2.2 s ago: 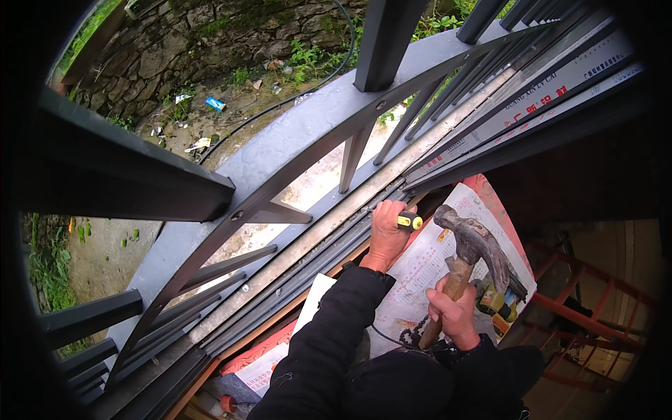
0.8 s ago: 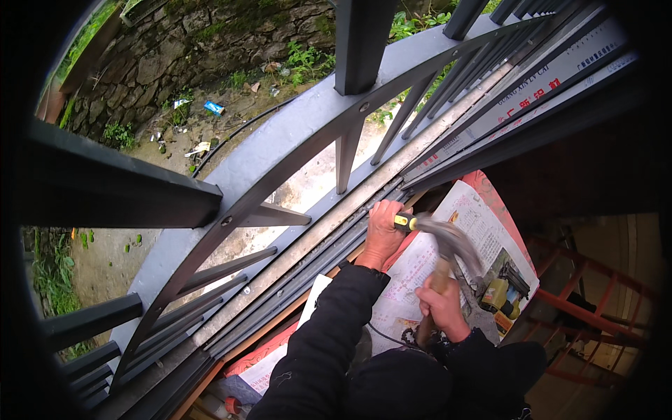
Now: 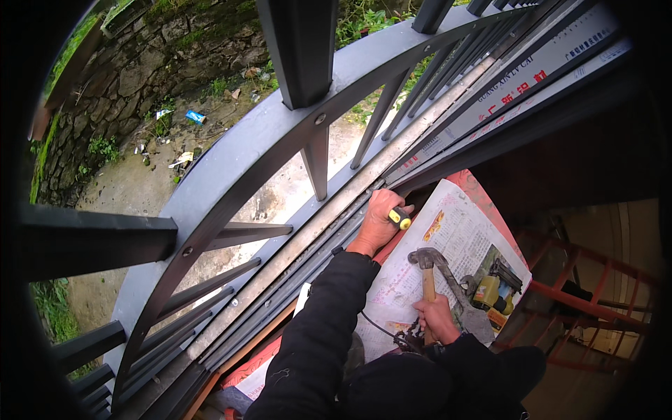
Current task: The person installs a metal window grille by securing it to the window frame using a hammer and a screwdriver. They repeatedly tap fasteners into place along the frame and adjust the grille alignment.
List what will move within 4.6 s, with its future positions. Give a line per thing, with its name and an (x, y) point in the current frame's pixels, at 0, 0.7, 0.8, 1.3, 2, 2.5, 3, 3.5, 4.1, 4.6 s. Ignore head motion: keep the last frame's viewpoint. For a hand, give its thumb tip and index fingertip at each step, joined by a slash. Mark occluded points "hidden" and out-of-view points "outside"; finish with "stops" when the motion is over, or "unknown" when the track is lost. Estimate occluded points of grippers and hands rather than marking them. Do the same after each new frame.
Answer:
black and yellow screwdriver: (393, 214) (374, 238) (374, 238) (389, 270) (385, 287) (383, 219) (371, 213) (364, 211) (356, 220) (365, 236)
left hand: (410, 211)/(400, 209) (389, 233)/(380, 234) (387, 231)/(378, 233) (391, 273)/(390, 267) (396, 295)/(398, 280) (333, 250)/(320, 240) (333, 247)/(322, 239) (333, 247)/(321, 238) (336, 238)/(328, 239) (325, 238)/(327, 244)
right hand: (415, 304)/(421, 306) (413, 302)/(417, 305) (412, 302)/(417, 305) (414, 293)/(415, 300) (401, 275)/(402, 279) (393, 211)/(400, 211) (379, 209)/(381, 200) (370, 207)/(372, 198) (359, 218)/(363, 209) (373, 236)/(377, 229)

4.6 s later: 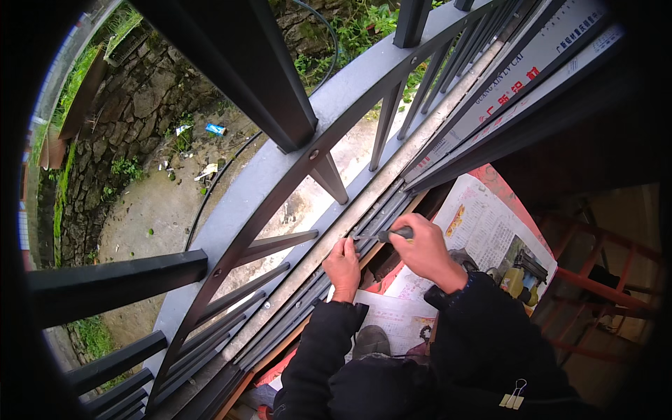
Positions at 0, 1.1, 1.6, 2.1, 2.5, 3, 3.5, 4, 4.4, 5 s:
black and yellow screwdriver: (386, 236) (427, 277) (424, 276) (423, 275) (426, 274) (425, 275) (424, 275) (424, 274) (421, 277) (397, 213)
left hand: (350, 239)/(353, 245) (357, 245)/(359, 238) (358, 241)/(360, 235) (349, 232)/(333, 219) (349, 238)/(354, 231) (349, 237)/(348, 235) (352, 236)/(352, 230) (351, 233)/(352, 225) (348, 238)/(341, 219) (321, 287)/(309, 278)
right hand: (394, 236)/(398, 228) (433, 283)/(436, 276) (430, 281)/(432, 276) (427, 279)/(430, 275) (431, 279)/(433, 274) (429, 278)/(432, 275) (428, 278)/(431, 274) (430, 277)/(433, 272) (424, 281)/(426, 269) (401, 219)/(400, 209)

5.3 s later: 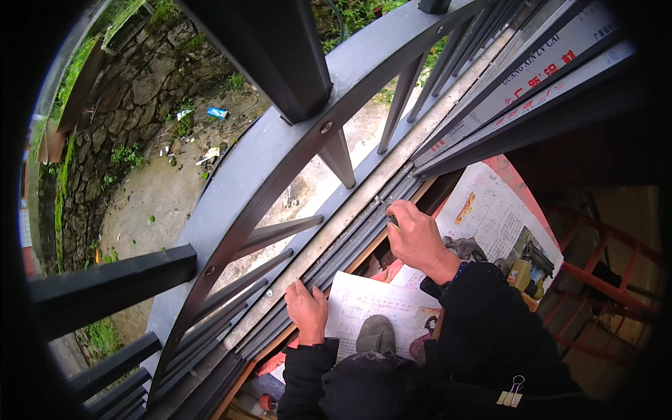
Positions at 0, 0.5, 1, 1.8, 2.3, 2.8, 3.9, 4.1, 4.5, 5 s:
black and yellow screwdriver: (392, 217) (385, 217) (382, 210) (378, 217) (383, 203) (382, 204) (362, 255) (376, 265) (372, 266) (369, 258)
left hand: (314, 290)/(298, 281) (331, 278)/(313, 266) (341, 271)/(320, 258) (341, 271)/(321, 258) (324, 272)/(316, 264) (330, 261)/(327, 262) (364, 265)/(350, 241) (381, 265)/(371, 248) (384, 262)/(372, 252) (379, 258)/(369, 247)
right hand: (391, 225)/(391, 214) (393, 216)/(393, 209) (388, 206)/(386, 202) (383, 210)/(381, 208) (388, 199)/(386, 196) (387, 204)/(386, 198) (365, 252)/(369, 245) (379, 275)/(387, 255) (443, 263)/(468, 249) (447, 267)/(456, 259)

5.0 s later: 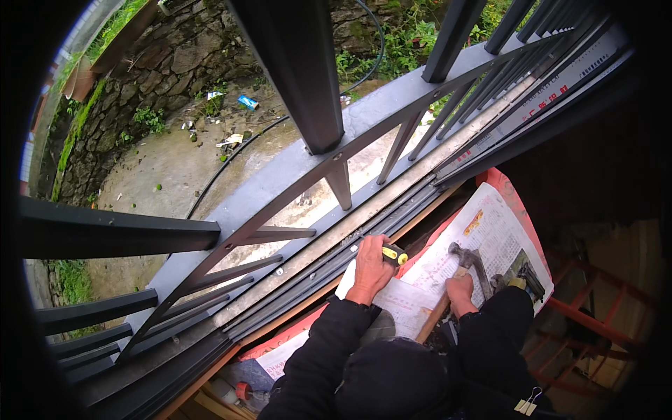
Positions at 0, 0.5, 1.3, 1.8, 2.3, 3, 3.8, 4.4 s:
claw hammer with wooden handle: (455, 283) (474, 272) (467, 291) (479, 296) (456, 286) (432, 294) (422, 292) (424, 288)
black and yellow screwdriver: (384, 252) (393, 243) (390, 246) (384, 245) (389, 252) (379, 257) (368, 254) (367, 255)
left hand: (393, 254)/(387, 241) (393, 245)/(390, 235) (391, 246)/(388, 239) (387, 245)/(383, 238) (396, 250)/(389, 244) (385, 256)/(379, 250) (373, 251)/(368, 246) (378, 253)/(373, 248)
right hand: (447, 279)/(455, 275) (461, 271)/(474, 263) (444, 297)/(449, 296) (455, 291)/(459, 302) (435, 284)/(440, 296) (413, 299)/(419, 307) (405, 300)/(410, 297) (406, 288)/(410, 296)

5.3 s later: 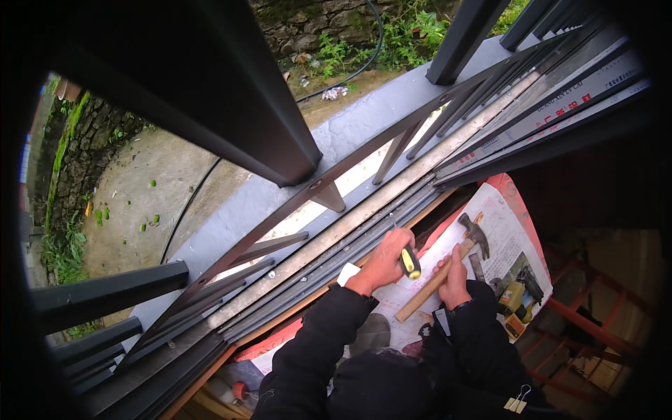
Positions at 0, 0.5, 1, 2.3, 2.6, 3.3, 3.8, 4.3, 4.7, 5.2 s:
black and yellow screwdriver: (405, 255) (395, 253) (401, 252) (409, 208) (383, 219) (376, 231) (406, 236) (438, 259) stops
left hand: (412, 252)/(407, 245) (404, 253)/(398, 246) (401, 263)/(398, 243) (345, 268)/(328, 252) (353, 262)/(337, 245) (359, 253)/(341, 239) (344, 253)/(339, 243) (345, 244)/(353, 233) (340, 244)/(350, 231) (339, 244)/(343, 236)
right hand: (456, 245)/(447, 258) (433, 268)/(450, 256) (408, 260)/(414, 252) (419, 211)/(420, 202) (394, 217)/(394, 212) (384, 228)/(384, 219) (417, 243)/(418, 232) (449, 269)/(448, 261) (448, 263)/(446, 257) (442, 263)/(442, 258)

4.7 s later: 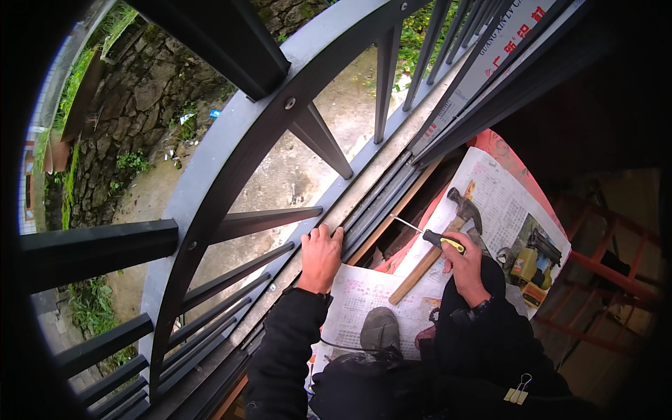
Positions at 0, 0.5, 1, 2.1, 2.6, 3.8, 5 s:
black and yellow screwdriver: (432, 237) (429, 238) (425, 239) (424, 240) (423, 240) (387, 237) (367, 234)
left hand: (332, 244)/(339, 229) (331, 244)/(333, 235) (335, 239)/(335, 230) (337, 248)/(337, 244) (342, 245)/(338, 246) (337, 254)/(340, 243) (335, 253)/(333, 261)
right hand: (444, 244)/(442, 237) (439, 245)/(438, 238) (434, 248)/(436, 241) (435, 248)/(434, 241) (433, 248)/(434, 241) (399, 242)/(396, 232) (377, 233)/(373, 226)

